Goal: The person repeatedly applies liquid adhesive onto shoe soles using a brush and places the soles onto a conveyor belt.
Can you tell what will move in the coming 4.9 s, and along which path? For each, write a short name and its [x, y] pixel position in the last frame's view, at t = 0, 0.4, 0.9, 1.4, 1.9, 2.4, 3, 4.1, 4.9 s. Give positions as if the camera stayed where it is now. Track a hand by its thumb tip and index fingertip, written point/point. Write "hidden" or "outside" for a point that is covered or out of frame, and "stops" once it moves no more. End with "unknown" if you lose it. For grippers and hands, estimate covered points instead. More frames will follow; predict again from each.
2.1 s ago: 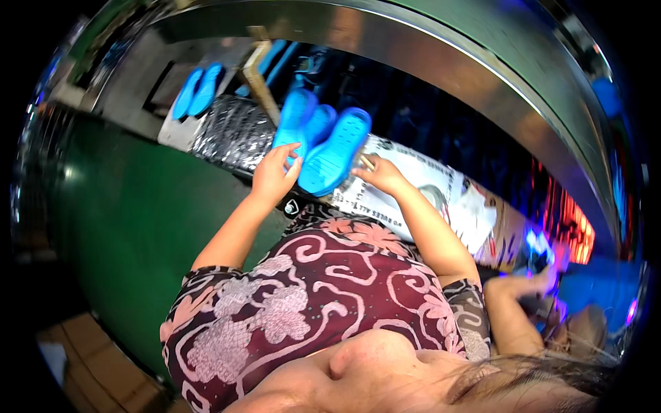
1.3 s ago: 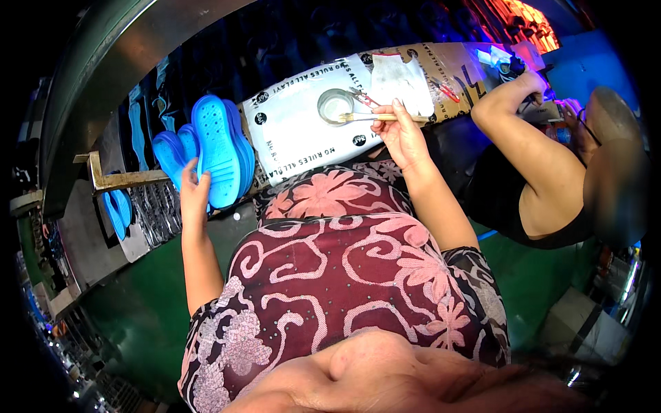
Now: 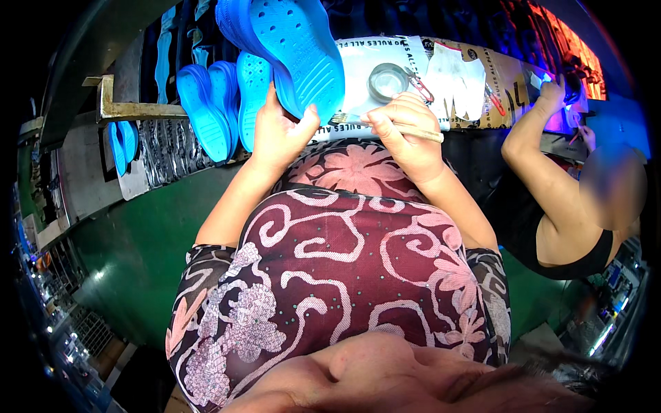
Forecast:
wooden-handled glue brush: [393, 126] [398, 126] [392, 129] [391, 130] [398, 136] [394, 136] [448, 125] [486, 115] [423, 69]
nested pair of blue soles: [294, 54] [297, 54] [293, 56] [272, 69] [269, 89] [280, 112] [312, 74] [345, 41] [331, 51]
left hand: [313, 106]/[297, 75] [315, 110]/[298, 79] [316, 114]/[298, 86] [317, 113]/[305, 90] [316, 111]/[316, 98] [315, 115]/[312, 104] [308, 99]/[313, 93] [344, 59]/[356, 62] [347, 74]/[348, 75]
right hand: [373, 116]/[372, 116] [378, 115]/[376, 118] [374, 121]/[373, 123] [369, 120]/[373, 119] [379, 126]/[385, 129] [376, 122]/[384, 126] [458, 108]/[436, 113] [500, 129]/[486, 87] [385, 78]/[406, 69]

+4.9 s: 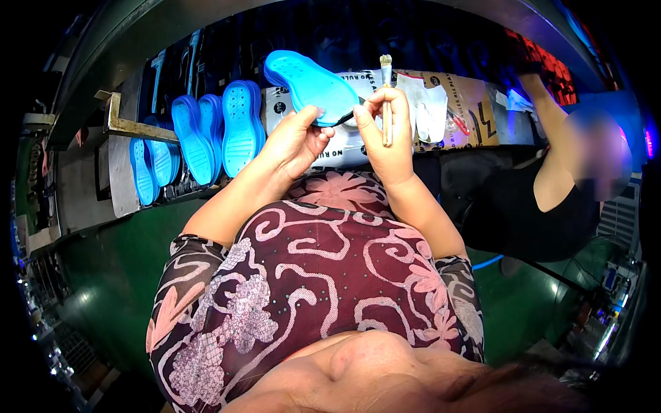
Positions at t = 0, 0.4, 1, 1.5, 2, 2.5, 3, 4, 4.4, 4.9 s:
wooden-handled glue brush: [387, 100] [400, 107] [400, 109] [412, 130] [420, 146] [376, 138] [409, 131] [403, 121] [390, 140] [368, 145]
nested pair of blue soles: [312, 88] [310, 80] [313, 79] [463, 88] hidden hidden hidden hidden hidden hidden
nested pair of blue soles: [192, 140] [192, 140] [192, 140] [192, 140] [192, 140] [192, 140] [199, 143] [244, 106] [283, 79] [289, 82]
left hand: [324, 108]/[326, 109] [323, 106]/[324, 104] [328, 107]/[327, 103] [419, 134]/[429, 104] [489, 41]/[492, 39] [188, 171]/[175, 158] [191, 171]/[191, 171] [223, 160]/[224, 146] [296, 126]/[284, 104] [301, 131]/[289, 108]
right hand: [356, 110]/[373, 101] [371, 113]/[387, 107] [381, 113]/[385, 108] [425, 144]/[412, 149] [448, 150]/[418, 140] [391, 127]/[364, 134] [416, 121]/[404, 125] [409, 107]/[394, 116] [398, 120]/[378, 132] [358, 131]/[356, 140]

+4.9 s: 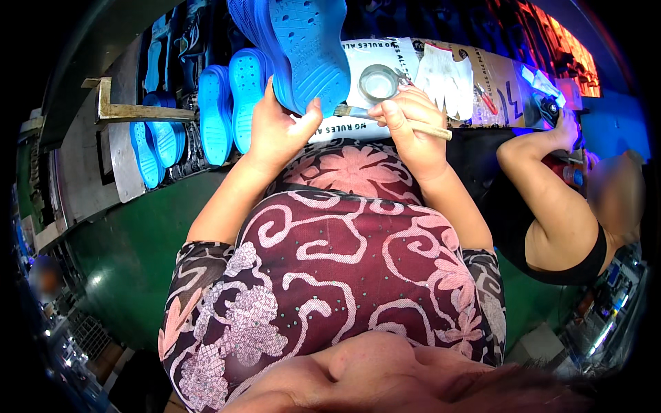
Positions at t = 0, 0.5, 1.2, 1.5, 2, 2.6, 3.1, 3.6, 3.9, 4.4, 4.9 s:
wooden-handled glue brush: [395, 121] [400, 119] [393, 125] [397, 125] [400, 122] [440, 116] [468, 125] [455, 129] [445, 126] [428, 113] [420, 116]
nested pair of blue soles: [302, 46] [304, 52] [291, 55] [288, 55] [291, 56] [289, 75] [361, 69] hidden hidden hidden hidden
left hand: [316, 102]/[301, 76] [319, 110]/[303, 80] [317, 112]/[310, 91] [317, 110]/[308, 89] [317, 110]/[307, 89] [301, 97]/[300, 86] [304, 99]/[317, 93] unknown
right hand: [383, 104]/[381, 113] [389, 100]/[384, 111] [382, 106]/[380, 115] [384, 107]/[384, 116] [389, 105]/[388, 115] [458, 100]/[440, 102] [466, 107]/[448, 110] [470, 117]/[452, 121] [457, 112]/[438, 119] [440, 97]/[426, 105] [430, 98]/[418, 108]

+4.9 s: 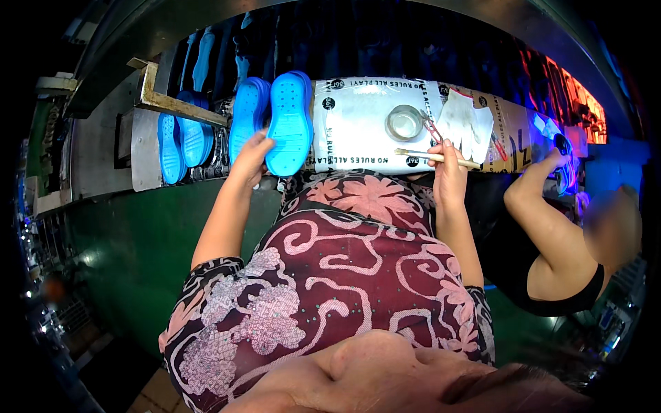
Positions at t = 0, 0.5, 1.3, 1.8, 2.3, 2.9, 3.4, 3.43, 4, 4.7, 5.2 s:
wooden-handled glue brush: [438, 158] [426, 168] [424, 171] [415, 171] [422, 174] [419, 169] [437, 166] [441, 166] [464, 159] [466, 173] [457, 172]
nested pair of blue soles: [290, 124] [335, 87] [348, 90] [340, 91] [338, 90] [348, 93] [335, 88] [332, 89] [349, 108] hidden hidden
left hand: [277, 142]/[276, 136] [336, 137]/[326, 112] [349, 139]/[334, 108] [352, 142]/[337, 112] [352, 142]/[338, 112] [353, 145]/[342, 114] [348, 140]/[339, 112] [347, 139]/[336, 110] [340, 123]/[341, 121] [558, 99]/[555, 88] [423, 85]/[425, 78]
right hand: [449, 142]/[436, 150] [429, 149]/[412, 159] [416, 157]/[412, 166] [406, 157]/[402, 162] [416, 158]/[408, 165] [409, 155]/[409, 161] [432, 151]/[425, 159] [438, 150]/[429, 158] [479, 145]/[459, 147] [483, 165]/[463, 166] [471, 163]/[456, 166]

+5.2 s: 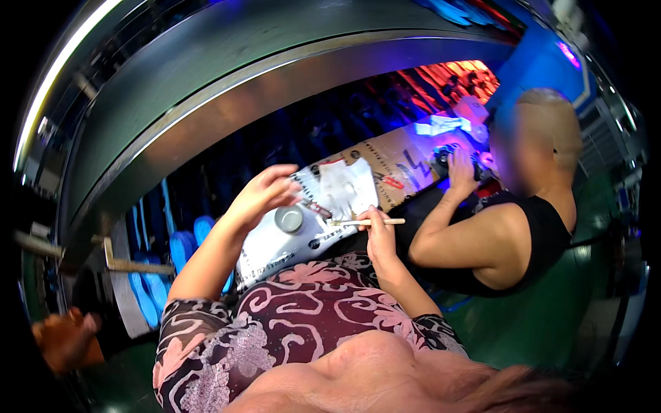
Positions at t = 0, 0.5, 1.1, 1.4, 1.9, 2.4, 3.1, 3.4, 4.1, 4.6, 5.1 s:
wooden-handled glue brush: [366, 222] [349, 216] [347, 219] [348, 219] [318, 237] [315, 239] [314, 244] [316, 243] [318, 234] [324, 234] [329, 235]
nested pair of blue soles: [183, 251] [197, 261] [198, 261] [199, 251] [235, 209] [239, 212] [238, 215] [238, 215] [241, 215] [242, 216] [247, 211]
left hand: [288, 181]/[294, 171] [198, 284]/[187, 275] [200, 283]/[193, 283] [211, 269]/[215, 267] [262, 246]/[251, 233] [267, 248]/[255, 234] stops
right hand: [372, 208]/[362, 218] [355, 199]/[346, 211] [350, 201]/[343, 214] [350, 202]/[344, 213] [308, 226]/[308, 237] [304, 228]/[307, 238] [300, 239]/[305, 242] [301, 238]/[305, 243] [306, 222]/[309, 233] [309, 223]/[313, 233] [317, 224]/[321, 233]

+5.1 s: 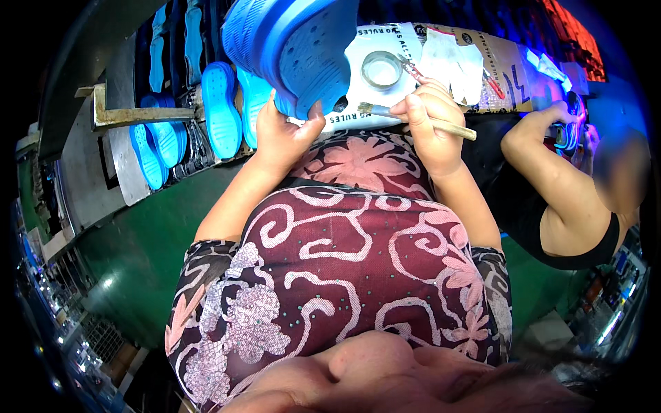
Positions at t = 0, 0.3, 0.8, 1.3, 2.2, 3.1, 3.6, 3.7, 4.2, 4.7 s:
wooden-handled glue brush: [417, 120] [454, 112] [467, 124] [444, 111] [431, 111] [436, 116] [420, 100] [407, 109] [385, 117] [392, 121]
nested pair of blue soles: [299, 50] [266, 4] hidden hidden hidden hidden hidden hidden hidden hidden
nested pair of blue soles: [254, 103] [254, 103] [251, 103] [248, 102] [261, 92] [273, 94] [263, 52] [272, 42] [285, 42] [286, 46]
left hand: [317, 107]/[309, 88] [299, 88]/[293, 52] unknown
right hand: [407, 98]/[404, 111] [463, 92]/[440, 102] [480, 108]/[457, 113] [451, 94]/[432, 102] [442, 91]/[426, 102] [445, 95]/[430, 106] [426, 79]/[405, 95] [404, 85]/[388, 102] [372, 100]/[370, 113] [382, 101]/[377, 116]

